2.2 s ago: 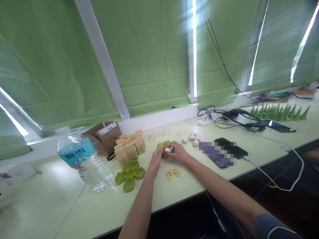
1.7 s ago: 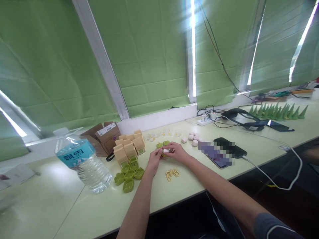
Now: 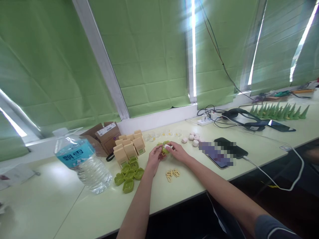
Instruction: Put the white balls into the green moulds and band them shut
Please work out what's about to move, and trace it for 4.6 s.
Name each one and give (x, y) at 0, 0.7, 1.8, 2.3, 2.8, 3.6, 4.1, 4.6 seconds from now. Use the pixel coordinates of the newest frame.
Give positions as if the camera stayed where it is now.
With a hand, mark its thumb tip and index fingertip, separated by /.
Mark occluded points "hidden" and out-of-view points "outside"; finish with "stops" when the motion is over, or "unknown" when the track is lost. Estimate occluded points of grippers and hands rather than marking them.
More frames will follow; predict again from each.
green plastic mould: (164, 150) (165, 149) (163, 149) (164, 150) (162, 153) (164, 156) (160, 154) (160, 152)
white ball: (167, 147) (169, 147) (165, 148) (167, 150) (163, 149) (165, 152) (161, 150) (160, 147)
clear plastic mould insert: (177, 135) (177, 135) (177, 135) (177, 135) (176, 137) (174, 139) (166, 144) (168, 151)
right hand: (166, 147)/(166, 147) (167, 147)/(167, 148) (167, 150)/(167, 148) (168, 151)/(169, 150) (175, 137)/(174, 134) (176, 143)/(177, 141) (166, 148)/(168, 138) (169, 157)/(166, 147)

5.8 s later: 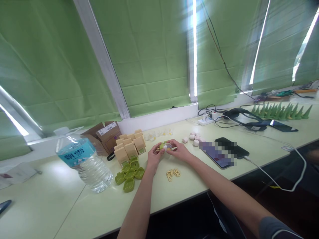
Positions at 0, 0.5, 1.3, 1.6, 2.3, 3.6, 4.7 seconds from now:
left hand: (164, 149)/(161, 143) (165, 149)/(162, 144) (166, 150)/(163, 144) (166, 150)/(164, 145) (163, 147)/(163, 146) (164, 148)/(164, 146) (170, 153)/(165, 144)

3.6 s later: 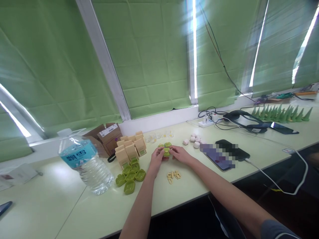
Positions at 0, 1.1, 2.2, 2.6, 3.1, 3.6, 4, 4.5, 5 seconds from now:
green plastic mould: (166, 153) (166, 151) (154, 151) (155, 151) (156, 150) (157, 146) stops
left hand: (165, 150)/(165, 148) (171, 155)/(166, 146) (158, 153)/(152, 147) (157, 153)/(152, 149) (158, 152)/(153, 151) (158, 153)/(157, 150) (160, 151)/(157, 144) (157, 149)/(156, 143) (160, 148)/(163, 147)
right hand: (169, 151)/(167, 150) (170, 149)/(168, 147) (171, 155)/(168, 156) (171, 156)/(168, 157) (171, 157)/(168, 157) (171, 155)/(169, 157) (172, 156)/(166, 149) (172, 155)/(168, 152) (172, 174)/(168, 168)

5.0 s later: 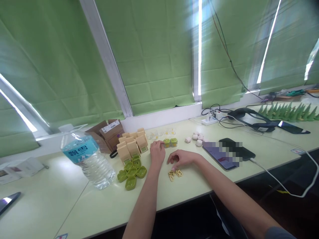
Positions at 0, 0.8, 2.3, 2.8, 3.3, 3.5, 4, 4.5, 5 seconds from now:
green plastic mould: (142, 172) (142, 172) (163, 147) (163, 148) (166, 151) (166, 150) (168, 150) stops
small yellow band clip: hidden (170, 164) (171, 150) (174, 144) (172, 149) stops
left hand: (161, 145)/(164, 144) (172, 151)/(177, 154) (168, 149)/(167, 145) (168, 147)/(165, 145) (168, 153)/(168, 145) (168, 153)/(169, 145) (170, 154)/(171, 145) stops
right hand: (173, 171)/(169, 165) (172, 166)/(172, 167) (171, 152)/(175, 151) (172, 145)/(176, 147) (170, 149)/(169, 149) (170, 151)/(169, 148) (172, 150)/(170, 148) stops

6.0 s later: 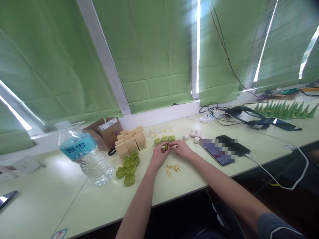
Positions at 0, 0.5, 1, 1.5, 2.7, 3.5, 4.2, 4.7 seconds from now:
right hand: (169, 148)/(167, 147) (169, 148)/(168, 149) (170, 147)/(169, 149) (168, 146)/(171, 144) (171, 151)/(170, 149) stops

